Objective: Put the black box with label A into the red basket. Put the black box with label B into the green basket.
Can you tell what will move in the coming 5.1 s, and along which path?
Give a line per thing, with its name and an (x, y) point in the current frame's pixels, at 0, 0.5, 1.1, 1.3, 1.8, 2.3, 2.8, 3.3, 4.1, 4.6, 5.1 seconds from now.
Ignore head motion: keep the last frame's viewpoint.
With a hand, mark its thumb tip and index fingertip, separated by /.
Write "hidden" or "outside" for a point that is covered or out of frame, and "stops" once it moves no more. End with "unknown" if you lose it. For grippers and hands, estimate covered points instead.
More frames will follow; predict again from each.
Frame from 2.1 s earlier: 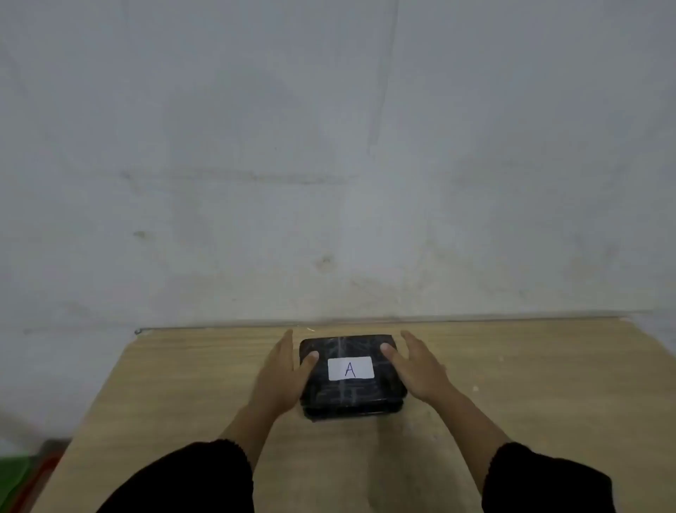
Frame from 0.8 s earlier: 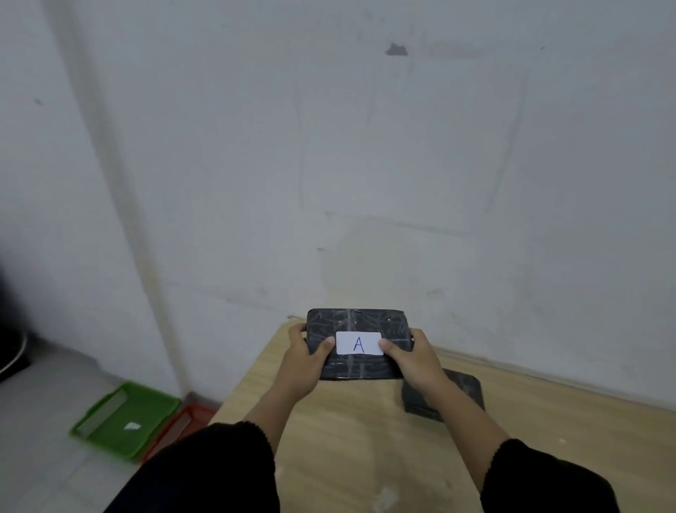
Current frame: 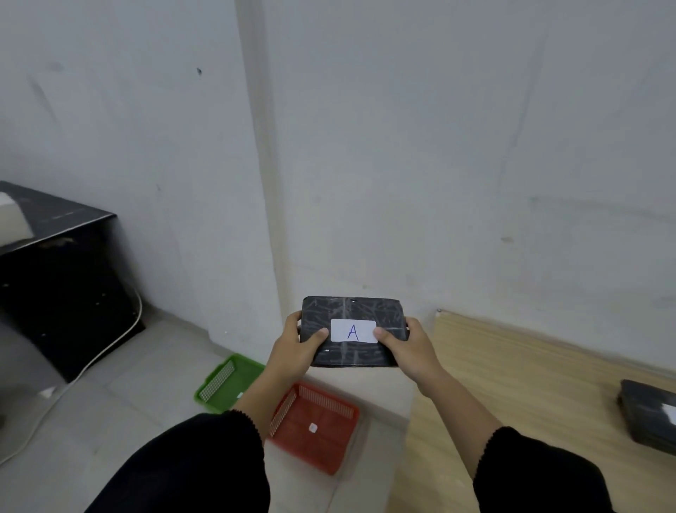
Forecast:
black box with label A: (353, 332) (308, 297) (297, 311) (300, 331) (307, 388) (310, 408) (305, 406) stops
left hand: (325, 327)/(310, 310) (287, 292)/(281, 282) (284, 304)/(282, 299) (287, 323)/(288, 320) (295, 384)/(297, 379) (292, 391)/(292, 382) (292, 392)/(291, 382) (294, 378)/(297, 375) (362, 256)/(368, 248) (539, 357)/(532, 330) (659, 366)/(631, 340)
right hand: (374, 327)/(388, 320) (322, 296)/(340, 296) (307, 314)/(321, 319) (310, 334)/(322, 339) (315, 391)/(324, 393) (318, 411)/(326, 411) (311, 409)/(319, 410) (316, 388)/(326, 392) (395, 269)/(424, 272) (629, 380)/outside outside

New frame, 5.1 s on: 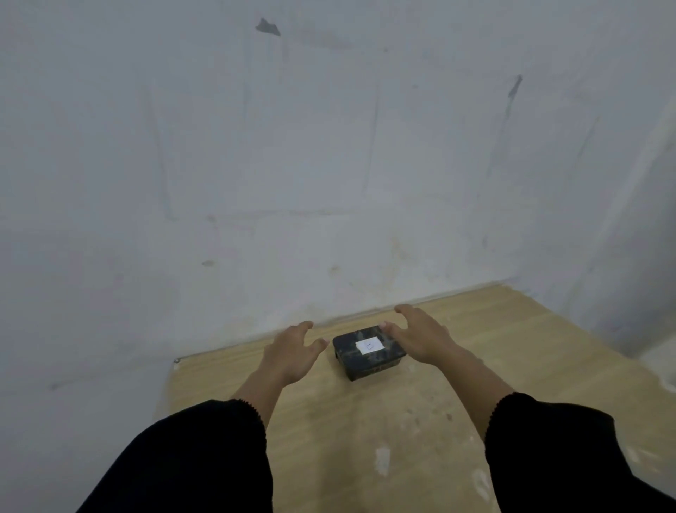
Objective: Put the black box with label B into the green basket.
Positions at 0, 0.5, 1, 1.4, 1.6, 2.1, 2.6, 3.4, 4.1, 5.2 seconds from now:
black box with label B: (369, 350) (369, 350) (368, 350) (362, 344) (350, 334) (263, 377) outside outside outside outside
left hand: (326, 336)/(311, 320) (342, 325)/(318, 315) (350, 347)/(337, 348) (347, 345)/(334, 342) (332, 337)/(320, 334) (232, 392)/(202, 384) outside outside outside outside
right hand: (381, 319)/(394, 305) (386, 304)/(392, 295) (384, 334)/(389, 334) (375, 331)/(376, 333) (361, 322)/(362, 319) (280, 359)/(283, 345) outside outside outside outside

